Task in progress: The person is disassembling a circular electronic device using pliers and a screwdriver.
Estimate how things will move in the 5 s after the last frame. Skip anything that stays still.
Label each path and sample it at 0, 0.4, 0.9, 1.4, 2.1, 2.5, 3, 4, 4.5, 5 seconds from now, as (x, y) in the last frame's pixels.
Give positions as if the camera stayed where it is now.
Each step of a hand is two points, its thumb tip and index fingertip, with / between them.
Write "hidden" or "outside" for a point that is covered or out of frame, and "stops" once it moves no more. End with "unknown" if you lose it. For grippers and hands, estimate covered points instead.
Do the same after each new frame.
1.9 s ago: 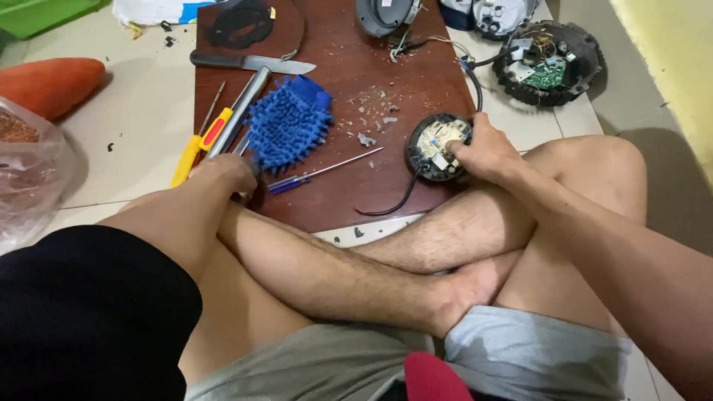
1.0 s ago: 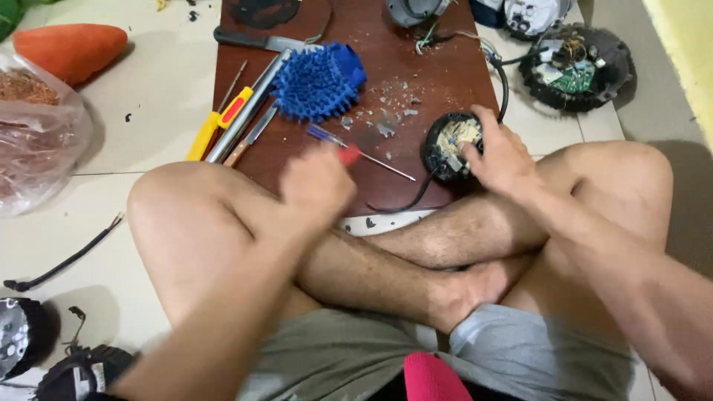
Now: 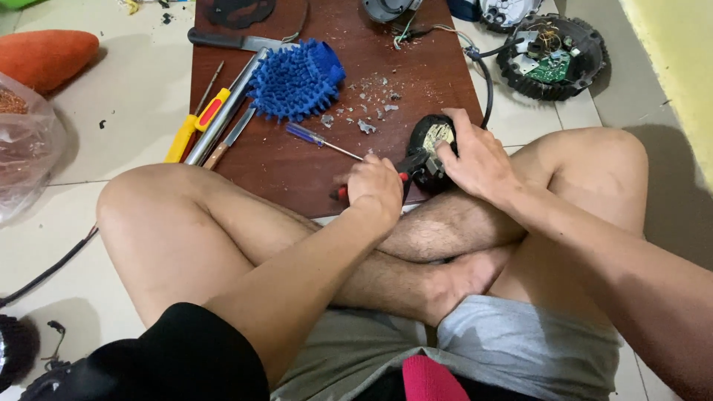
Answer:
round black device with cream circuit board: (433, 149) (429, 151) (427, 150) (428, 152) (424, 147) (431, 138) (449, 120) (449, 141) (444, 141) (439, 145)
pliers with red and black handles: (392, 174) (381, 175) (385, 180) (377, 166) (402, 178) (396, 185) (389, 155) (334, 145) (306, 142) (304, 155)
left hand: (387, 167)/(375, 168) (377, 179)/(362, 156) (372, 182)/(361, 176) (375, 170)/(366, 156) (399, 196)/(393, 199) (413, 183)/(415, 189) (399, 179)/(392, 188) (335, 159)/(330, 153) (326, 164)/(303, 151) (370, 197)/(358, 178)
right hand: (443, 144)/(444, 114) (447, 141)/(441, 113) (444, 142)/(440, 113) (441, 147)/(440, 118) (435, 144)/(435, 113) (448, 126)/(448, 107) (465, 109)/(493, 96) outside/(559, 11) (456, 142)/(471, 121) (439, 135)/(452, 104)

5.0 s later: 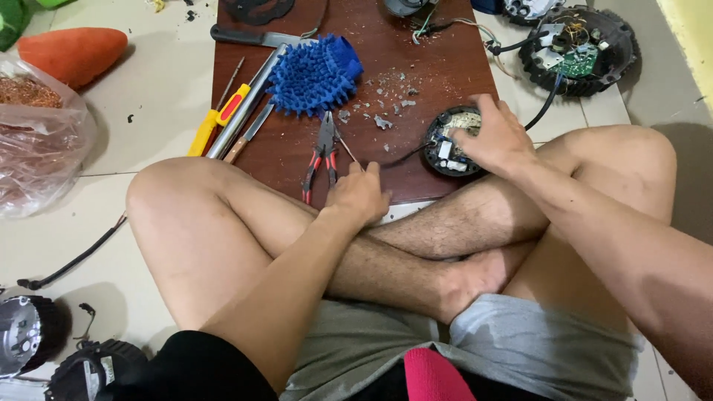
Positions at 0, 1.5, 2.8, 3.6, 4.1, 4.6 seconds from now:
round black device with cream circuit board: (456, 141) (455, 150) (441, 154) (438, 148) (449, 132) (451, 130)
pliers with red and black handles: (323, 153) (323, 153) (323, 153) (323, 153) (317, 144) (305, 143)
left hand: (385, 194)/(373, 175) (380, 196)/(369, 185) (374, 174)/(368, 174) (372, 197)/(375, 181) (338, 169)/(327, 157) (347, 151)/(353, 141)
right hand: (456, 132)/(469, 101) (446, 136)/(461, 122) (458, 125)/(455, 125) (458, 121)/(452, 115) (478, 109)/(475, 102) (475, 109)/(476, 101)

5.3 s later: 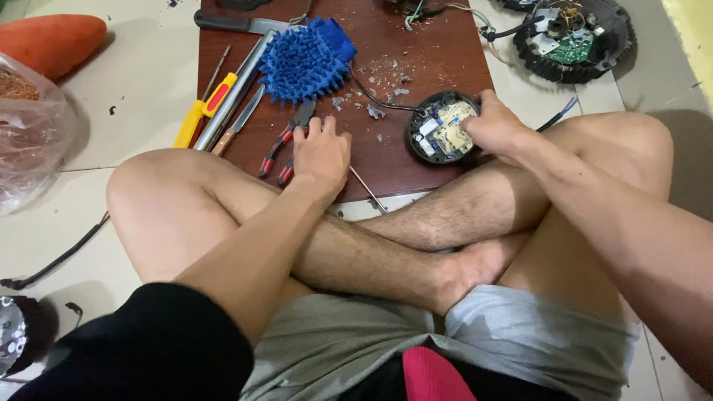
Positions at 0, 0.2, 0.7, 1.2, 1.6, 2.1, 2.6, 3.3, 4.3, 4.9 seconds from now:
screwdriver with translucent blue handle: (352, 169) (351, 166) (388, 166) (405, 175) (412, 167) (417, 162) (460, 143) (406, 162) (416, 181) (454, 137)
left hand: (336, 155)/(340, 149) (341, 163)/(347, 156) (377, 174)/(380, 169) (395, 190)/(406, 186) (394, 183)/(406, 183) (397, 178)/(403, 176) (470, 174)/(470, 182) (393, 175)/(404, 167) (406, 210)/(414, 189) (450, 171)/(450, 168)
right hand: (460, 123)/(473, 103) (453, 133)/(464, 105) (469, 119)/(465, 86) (461, 127)/(452, 92) (463, 127)/(452, 93) (458, 129)/(448, 95) (458, 134)/(446, 102) (455, 129)/(451, 92) (451, 131)/(453, 98) (451, 135)/(445, 99)

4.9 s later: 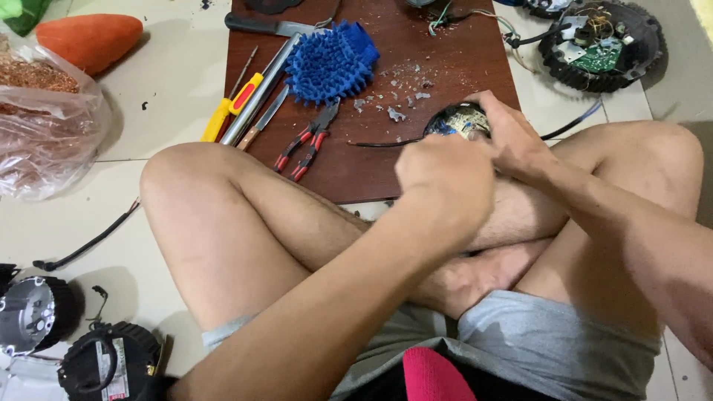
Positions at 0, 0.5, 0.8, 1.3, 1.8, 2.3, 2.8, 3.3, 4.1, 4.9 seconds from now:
round black device with cream circuit board: (459, 128) (458, 138) (456, 138) (463, 135) (462, 137) (462, 137) (464, 137) (465, 132) (456, 126) (471, 112)
screwdriver with translucent blue handle: (470, 138) (474, 148) (476, 154) (445, 174) (422, 175) (416, 174) hidden hidden (454, 151) (345, 148)
left hand: (465, 172)/(465, 169) (452, 204)/(455, 197) (477, 197)/(477, 205) (432, 207)/(432, 189) (400, 202)/(412, 190) (391, 194)/(408, 186) (418, 171)/(427, 179) (471, 182)/(465, 189) (487, 187)/(478, 190) (310, 148)/(296, 146)
right hand: (467, 137)/(462, 101) (469, 138)/(470, 105) (468, 139)/(465, 103) (474, 136)/(483, 107) (472, 140)/(480, 110) (470, 142)/(480, 112) (470, 141)/(476, 110) (473, 138)/(483, 105) (471, 95)/(489, 110) (494, 75)/(494, 87)

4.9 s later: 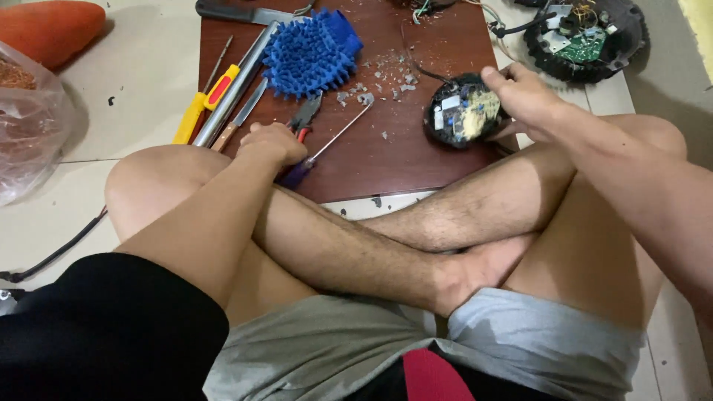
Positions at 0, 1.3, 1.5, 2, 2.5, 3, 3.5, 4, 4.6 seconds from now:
round black device with cream circuit board: (463, 110) (459, 135) (463, 135) (463, 137) (463, 131) (468, 116) (476, 109) (469, 110) (456, 117)
pliers with red and black handles: (296, 127) (416, 163) (426, 170) (443, 171) (429, 174) (417, 163) (395, 156) (387, 158) (382, 154)
left hand: (293, 150)/(279, 147) (401, 175)/(392, 161) (412, 161)/(399, 165) (448, 188)/(426, 192) (438, 187)/(430, 193) (424, 175)/(427, 191) (387, 179)/(378, 158) (384, 183)/(374, 167) (367, 177)/(360, 152)
right hand: (487, 71)/(487, 83) (459, 107)/(479, 104) (446, 89)/(478, 100) (439, 112)/(457, 103) (478, 89)/(487, 99) (506, 78)/(491, 88) (460, 121)/(454, 97) (524, 61)/(514, 60) (463, 119)/(480, 89)

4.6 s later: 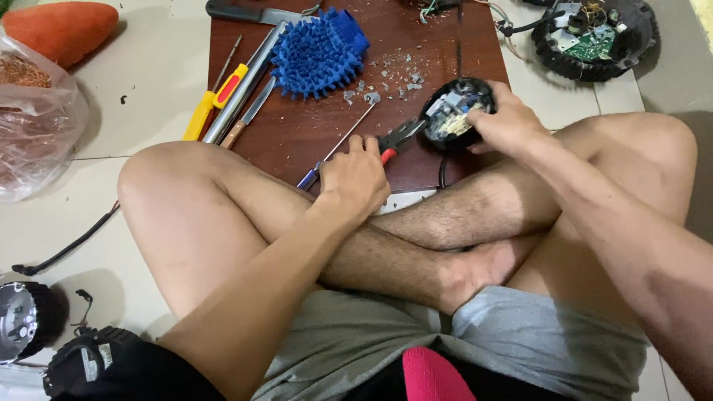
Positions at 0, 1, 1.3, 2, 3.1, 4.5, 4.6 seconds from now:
round black device with cream circuit board: (458, 114) (450, 134) (448, 132) (448, 127) (446, 139) (453, 116) (462, 105)
pliers with red and black handles: (385, 147) (392, 167) (415, 162) (397, 158) (389, 157) (335, 115) (308, 104)
left hand: (370, 171)/(364, 147) (387, 167)/(379, 154) (416, 179)/(396, 167) (395, 165)/(389, 154) (376, 166)/(385, 144) (329, 132)/(322, 120) (305, 124)/(295, 113)
right hand: (464, 114)/(481, 86) (465, 124)/(469, 99) (461, 116)/(464, 95) (470, 111)/(465, 95) (461, 116)/(450, 117) (483, 101)/(474, 85) (494, 96)/(486, 78)

